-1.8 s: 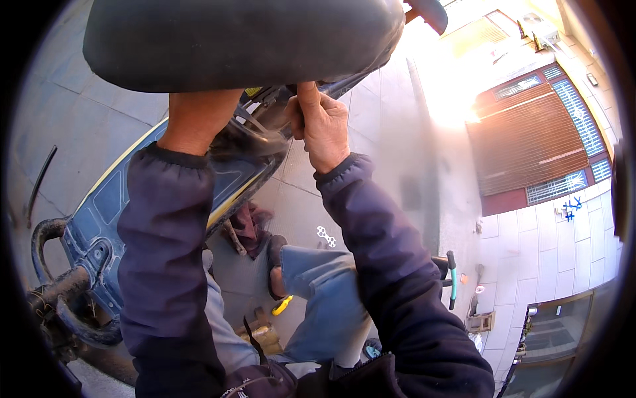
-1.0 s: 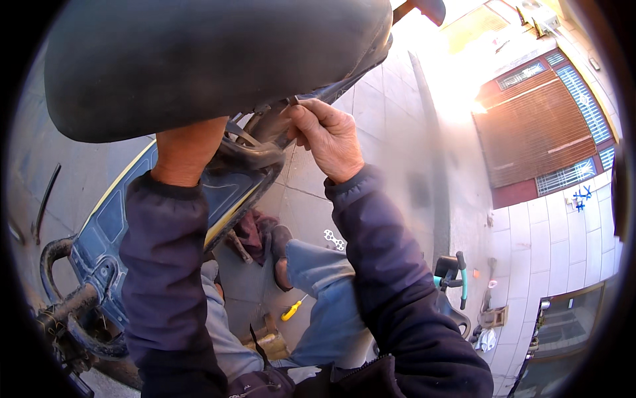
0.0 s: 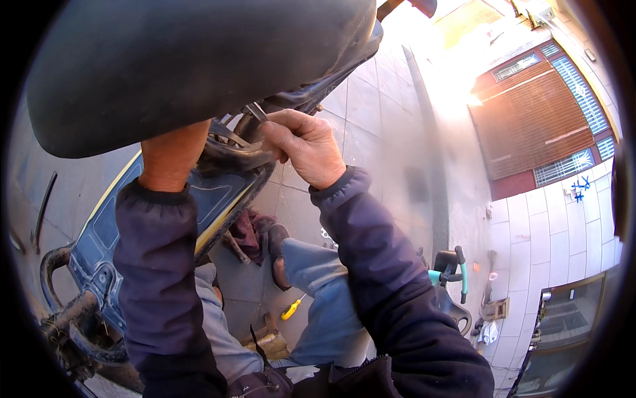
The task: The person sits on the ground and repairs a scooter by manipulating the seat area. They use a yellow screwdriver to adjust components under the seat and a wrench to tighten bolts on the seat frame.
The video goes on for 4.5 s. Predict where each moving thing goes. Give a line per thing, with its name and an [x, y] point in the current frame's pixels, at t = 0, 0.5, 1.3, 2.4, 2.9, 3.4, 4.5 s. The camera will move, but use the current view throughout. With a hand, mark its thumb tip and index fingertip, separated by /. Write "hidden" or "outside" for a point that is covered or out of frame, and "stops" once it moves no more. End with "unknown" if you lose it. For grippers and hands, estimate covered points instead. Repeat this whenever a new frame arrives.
silver metal wrench: [258, 113] [246, 120] [235, 130] [251, 120] [259, 118] [294, 102] [307, 98]
left hand: [195, 100]/[197, 74] [195, 103]/[198, 76] [195, 105]/[197, 81] [202, 95]/[195, 69] [211, 95]/[204, 75] [194, 100]/[190, 70] [183, 98]/[184, 64]
right hand: [267, 127]/[260, 126] [257, 133]/[251, 136] [249, 143]/[242, 145] [264, 134]/[258, 136] [269, 136]/[263, 135] [307, 114]/[305, 114] [321, 109]/[312, 112]

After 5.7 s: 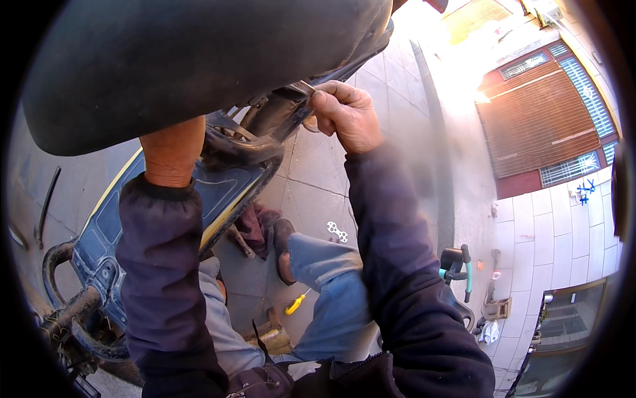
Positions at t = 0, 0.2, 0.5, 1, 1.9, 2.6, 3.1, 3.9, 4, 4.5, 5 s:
silver metal wrench: [306, 88] [314, 79] [306, 82] [295, 87] [232, 112] [286, 92] [290, 88] [295, 82] [295, 82] hidden hidden
left hand: [190, 92]/[185, 64] [190, 90]/[188, 65] [189, 91]/[191, 58] [190, 93]/[195, 56] [205, 87]/[203, 61] [192, 90]/[193, 54] [199, 89]/[199, 53] [201, 72]/[191, 35] [210, 68]/[192, 32] [203, 83]/[195, 48] [199, 85]/[195, 63]
right hand: [317, 93]/[308, 97] [320, 82]/[314, 82] [326, 62]/[322, 58] [301, 79]/[299, 87] [245, 107]/[241, 127] [295, 93]/[272, 130] [280, 84]/[269, 115] [298, 84]/[288, 114] [299, 83]/[288, 114] [290, 80]/[280, 108] [272, 84]/[263, 99]

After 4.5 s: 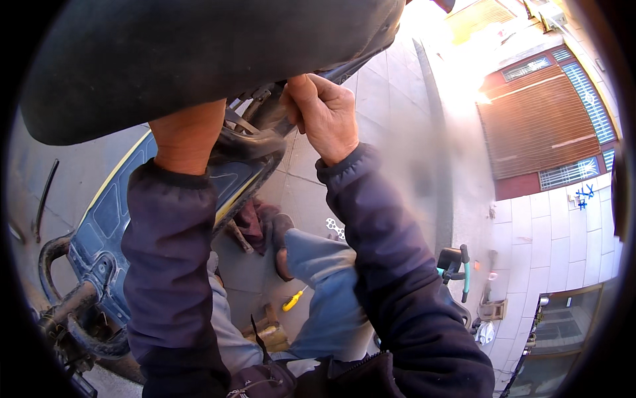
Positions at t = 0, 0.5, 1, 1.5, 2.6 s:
left hand: [205, 74]/[199, 37] [202, 76]/[198, 53] [202, 81]/[202, 55] [211, 76]/[211, 41] [184, 77]/[189, 53]
right hand: [297, 72]/[285, 102] [278, 76]/[268, 91] [268, 82]/[264, 74] [305, 49]/[309, 42] [258, 88]/[242, 133]

